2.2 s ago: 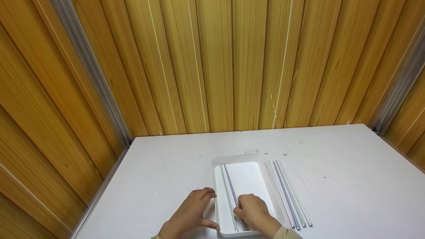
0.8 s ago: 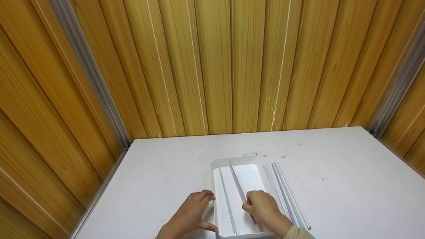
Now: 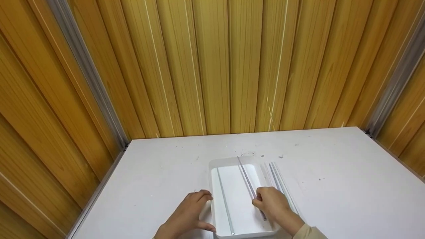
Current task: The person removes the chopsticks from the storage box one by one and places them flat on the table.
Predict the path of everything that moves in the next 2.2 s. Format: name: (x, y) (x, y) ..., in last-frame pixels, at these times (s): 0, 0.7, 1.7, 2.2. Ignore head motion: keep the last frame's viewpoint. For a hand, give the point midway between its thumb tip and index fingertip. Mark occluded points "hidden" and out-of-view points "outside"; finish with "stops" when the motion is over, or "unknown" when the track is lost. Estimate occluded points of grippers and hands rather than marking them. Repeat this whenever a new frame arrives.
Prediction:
lavender chopstick: (251, 188) (263, 184) (279, 187) (288, 189)
right hand: (261, 205) (274, 202) (289, 203) (297, 205)

